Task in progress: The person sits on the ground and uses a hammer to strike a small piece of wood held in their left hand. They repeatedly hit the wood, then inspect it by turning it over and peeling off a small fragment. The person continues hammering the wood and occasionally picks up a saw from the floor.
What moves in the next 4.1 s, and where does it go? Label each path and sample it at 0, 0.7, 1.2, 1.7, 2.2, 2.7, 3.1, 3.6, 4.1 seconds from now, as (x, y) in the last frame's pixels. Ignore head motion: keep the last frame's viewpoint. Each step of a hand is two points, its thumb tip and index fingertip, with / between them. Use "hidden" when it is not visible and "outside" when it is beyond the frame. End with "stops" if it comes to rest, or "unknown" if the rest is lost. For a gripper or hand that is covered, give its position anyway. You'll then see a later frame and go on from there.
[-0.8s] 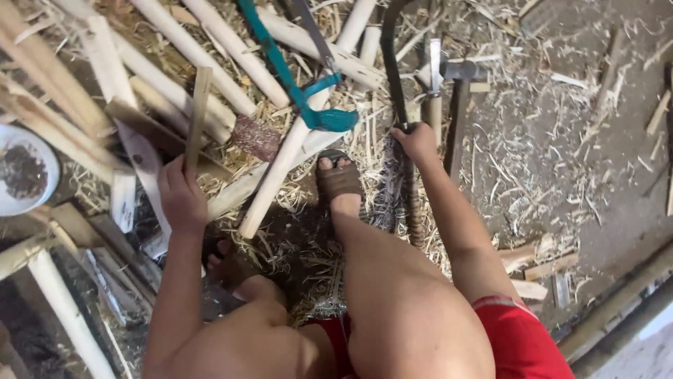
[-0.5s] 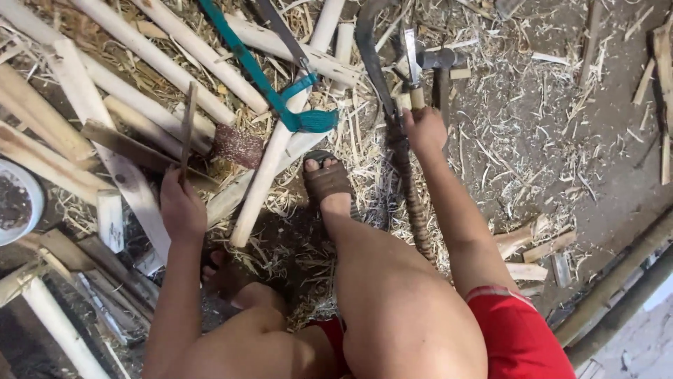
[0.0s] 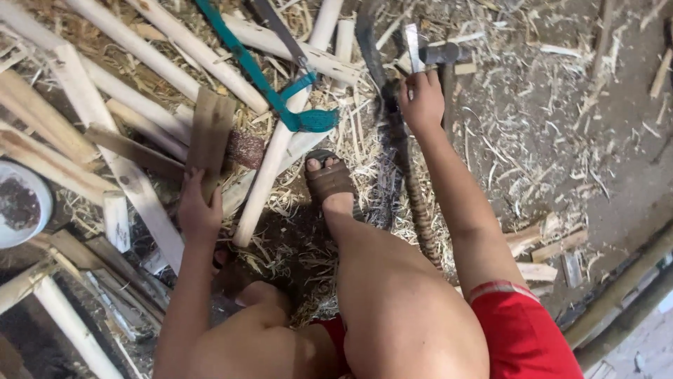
teal hacksaw: (250, 61) (252, 65) (274, 42) (229, 84) (228, 96) (233, 93) (246, 82) (238, 68) (227, 66)
wide brown wooden board: (209, 142) (215, 142) (102, 194) (106, 222) (108, 212) stops
narrow brown wooden slat: (142, 156) (142, 156) (142, 156) (142, 156) (182, 160) (177, 161) (188, 125) (197, 127) (198, 107)
left hand: (218, 188)/(202, 173) (228, 192)/(200, 165) (156, 227)/(98, 227) (157, 193)/(113, 176) (171, 159)/(162, 146) (205, 159)/(162, 143) (217, 132)/(175, 122) (215, 111)/(195, 86) (222, 109)/(217, 80)
right hand: (407, 86)/(413, 84) (289, 133)/(303, 113) (326, 108)/(332, 104) (321, 155)/(324, 151) (328, 162)/(330, 158) (331, 160)/(335, 158) (338, 162)/(344, 160) (313, 144)/(317, 140) (301, 136)/(307, 134)

